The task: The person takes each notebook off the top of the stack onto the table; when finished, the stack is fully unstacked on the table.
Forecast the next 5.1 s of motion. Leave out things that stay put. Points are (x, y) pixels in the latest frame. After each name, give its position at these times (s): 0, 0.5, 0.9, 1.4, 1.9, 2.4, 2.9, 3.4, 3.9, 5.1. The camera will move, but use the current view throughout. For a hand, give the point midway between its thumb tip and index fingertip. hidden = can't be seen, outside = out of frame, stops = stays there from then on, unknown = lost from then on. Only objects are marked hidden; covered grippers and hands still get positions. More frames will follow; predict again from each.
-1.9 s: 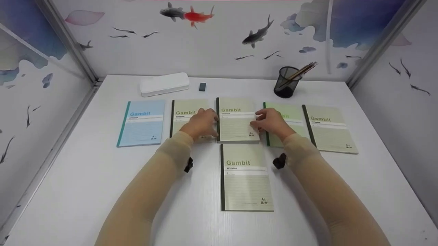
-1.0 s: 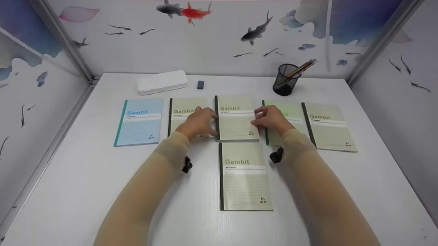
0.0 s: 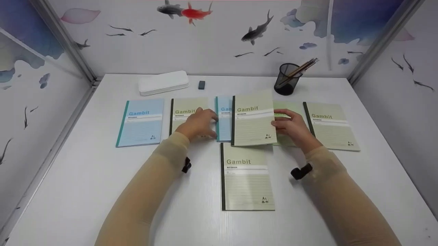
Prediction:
beige Gambit notebook with black spine: (253, 119) (268, 127) (283, 136) (297, 151) (303, 171) (300, 179) stops
right hand: (274, 117) (289, 127) (305, 137) (320, 152) (325, 169) (322, 176) (319, 179) (300, 157) (277, 141) (256, 120)

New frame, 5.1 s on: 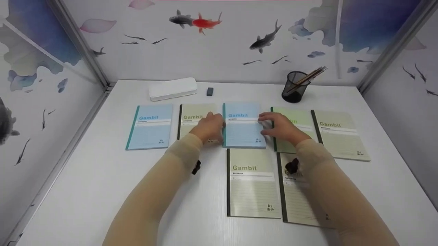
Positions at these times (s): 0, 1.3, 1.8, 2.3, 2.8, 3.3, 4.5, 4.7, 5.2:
blue Gambit notebook with teal spine: (244, 124) (244, 124) (244, 123) (244, 121) (244, 121) (236, 120) (199, 164) (199, 171) (198, 180)
left hand: (227, 134) (229, 127) (230, 123) (231, 118) (230, 115) (221, 113) (183, 157) (183, 162) (183, 172)

